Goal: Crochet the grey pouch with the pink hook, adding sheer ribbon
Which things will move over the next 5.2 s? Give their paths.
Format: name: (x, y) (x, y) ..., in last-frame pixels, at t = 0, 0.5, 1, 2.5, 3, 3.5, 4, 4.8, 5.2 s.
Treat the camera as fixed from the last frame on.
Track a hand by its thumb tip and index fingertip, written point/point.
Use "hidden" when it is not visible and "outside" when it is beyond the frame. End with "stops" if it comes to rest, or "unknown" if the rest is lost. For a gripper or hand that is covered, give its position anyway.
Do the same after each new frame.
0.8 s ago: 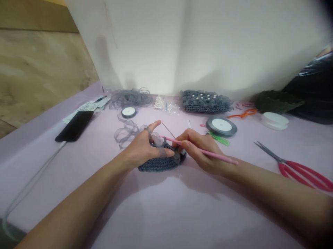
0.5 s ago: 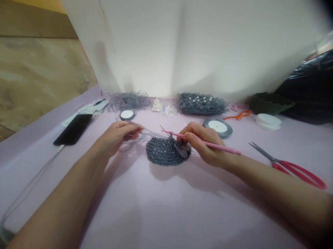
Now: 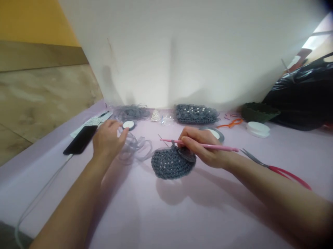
grey crocheted pouch: (172, 163) (171, 163) (174, 168) (166, 154) (164, 158) (164, 165) (163, 164) (157, 166) (158, 163)
pink crochet hook: (200, 145) (204, 145) (200, 147) (193, 149) (188, 150) (185, 155) (185, 156) (182, 163) (185, 167)
sheer grey ribbon strand: (133, 147) (134, 150) (136, 179) (126, 144) (126, 143) (129, 145) stops
left hand: (130, 130)/(128, 129) (141, 118)/(164, 133) (84, 106)/(141, 103) (158, 122)/(158, 120) (150, 118)/(163, 130) (169, 159)/(162, 132) (169, 157)/(159, 130) (164, 162)/(157, 132) (162, 158)/(155, 132)
right hand: (182, 139)/(184, 149) (186, 138)/(190, 148) (183, 140)/(186, 150) (178, 141)/(181, 146) (175, 143)/(179, 149) (171, 148)/(175, 153) (172, 148)/(173, 154) (169, 163)/(166, 164) (169, 162)/(171, 165)

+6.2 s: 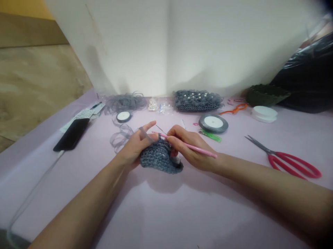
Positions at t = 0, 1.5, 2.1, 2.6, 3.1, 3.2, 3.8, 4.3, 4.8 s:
grey crocheted pouch: (161, 156) (152, 157) (154, 153) (157, 148) (158, 158) (157, 159) (156, 152) (157, 154) (154, 153)
pink crochet hook: (185, 145) (187, 152) (187, 161) (177, 158) (180, 157) (181, 156) (182, 156) stops
left hand: (160, 134)/(155, 122) (163, 155)/(157, 124) (163, 150)/(157, 123) (164, 143)/(153, 124) (169, 152)/(168, 133) (168, 153)/(167, 132) (164, 144)/(158, 124) (164, 146)/(155, 126) (159, 147)/(158, 131)
right hand: (168, 138)/(170, 145) (170, 146)/(165, 155) (173, 153)/(167, 156) (163, 151)/(166, 151) (169, 154)/(170, 154) (170, 154)/(170, 154) (170, 151)/(170, 153) stops

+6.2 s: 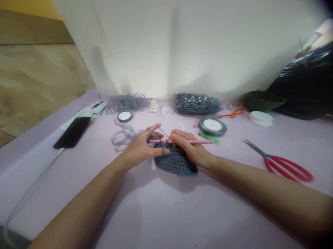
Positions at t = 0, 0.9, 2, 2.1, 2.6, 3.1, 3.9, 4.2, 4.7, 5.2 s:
grey crocheted pouch: (175, 160) (166, 159) (161, 155) (160, 155) (152, 159) (161, 160) (149, 165) (160, 163) (165, 158) (157, 157)
pink crochet hook: (181, 142) (186, 150) (186, 149) (186, 149) (186, 153) (186, 153) (186, 144) (185, 153) (188, 150) (187, 149)
left hand: (168, 150)/(161, 125) (165, 147)/(167, 134) (160, 141)/(167, 134) (159, 142)/(166, 135) (154, 146)/(162, 141) (160, 148)/(169, 139) (149, 153)/(160, 146) (159, 155)/(169, 142) (164, 147)/(171, 136) (156, 145)/(166, 136)
right hand: (171, 134)/(179, 146) (173, 145)/(175, 148) (174, 145)/(176, 147) (174, 146)/(176, 147) (173, 149)/(175, 151) (173, 148)/(175, 149) (174, 144)/(174, 149) (173, 150)/(174, 153) (175, 145)/(176, 147) (175, 145)/(177, 147)

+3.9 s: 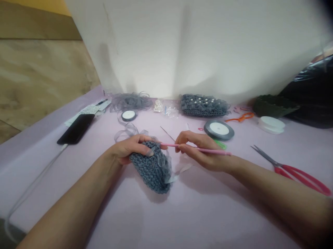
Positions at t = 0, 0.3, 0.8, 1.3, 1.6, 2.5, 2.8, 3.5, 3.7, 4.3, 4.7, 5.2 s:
grey crocheted pouch: (152, 167) (165, 166) (170, 161) (162, 160) (153, 162) (159, 167) (173, 161) (177, 157) (177, 158) (171, 156) stops
pink crochet hook: (194, 148) (192, 157) (194, 154) (194, 153) (195, 154) (196, 141) (192, 144) (194, 141) (194, 142) (198, 143) (198, 145) (195, 144)
left hand: (153, 155)/(165, 148) (164, 157)/(174, 144) (169, 150)/(176, 139) (162, 147)/(171, 138) (154, 150)/(167, 143) (158, 155)/(168, 150) (173, 155)/(178, 147) (161, 135)/(163, 141) (157, 130)/(164, 126) (169, 145)/(168, 123) (167, 146)/(167, 124) (166, 147)/(168, 124)
right hand: (180, 146)/(180, 152) (179, 153)/(179, 156) (181, 148)/(182, 150) (182, 147)/(183, 150) (181, 150)/(182, 153) (183, 140)/(185, 151) (178, 138)/(178, 148) (181, 133)/(186, 147) (182, 133)/(187, 146) (187, 134)/(189, 146) (187, 135)/(186, 145) (184, 136)/(184, 145)

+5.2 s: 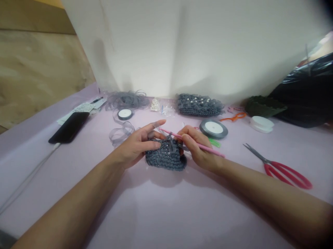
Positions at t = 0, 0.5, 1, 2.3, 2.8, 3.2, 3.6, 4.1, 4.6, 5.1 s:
grey crocheted pouch: (166, 154) (167, 154) (164, 154) (161, 149) (157, 151) (154, 150) (169, 156) (168, 158) (166, 153) (167, 153)
pink crochet hook: (191, 142) (192, 143) (193, 142) (183, 157) (188, 154) (190, 153) (191, 144) (188, 145) (178, 151) (180, 150)
left hand: (162, 145)/(165, 122) (161, 145)/(159, 122) (161, 143)/(160, 117) (165, 140)/(157, 120) (162, 140)/(162, 126) (155, 137)/(159, 125) (164, 139)/(171, 139) (170, 140)/(164, 121) (168, 141)/(159, 122) (171, 139)/(165, 125)
right hand: (181, 134)/(180, 143) (183, 135)/(179, 145) (183, 135)/(181, 143) (169, 145)/(175, 150) (177, 150)/(176, 153) (178, 146)/(172, 149) (180, 137)/(184, 147) (177, 139)/(183, 148) (167, 143)/(174, 146) (170, 141)/(174, 145)

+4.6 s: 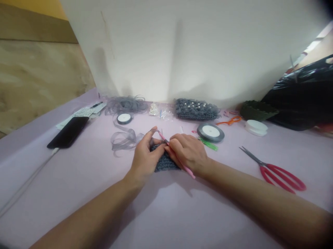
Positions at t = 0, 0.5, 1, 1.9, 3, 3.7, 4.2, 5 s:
grey crocheted pouch: (164, 157) (166, 156) (156, 159) (159, 160) (149, 168) (145, 169) (155, 169) (167, 164)
pink crochet hook: (176, 154) (178, 153) (182, 154) (183, 156) (185, 161) (185, 154) (183, 148) (188, 143)
left hand: (167, 145)/(157, 126) (170, 142)/(163, 129) (161, 142)/(161, 129) (164, 142)/(163, 128) (156, 149)/(164, 137) (152, 149)/(162, 138) (161, 152)/(168, 139) (153, 133)/(158, 134)
right hand: (166, 146)/(172, 150) (168, 145)/(173, 149) (172, 151)/(175, 150) (173, 153)/(175, 153) (173, 153)/(173, 157) (173, 151)/(174, 156) (172, 144)/(172, 155) (174, 136)/(179, 149)

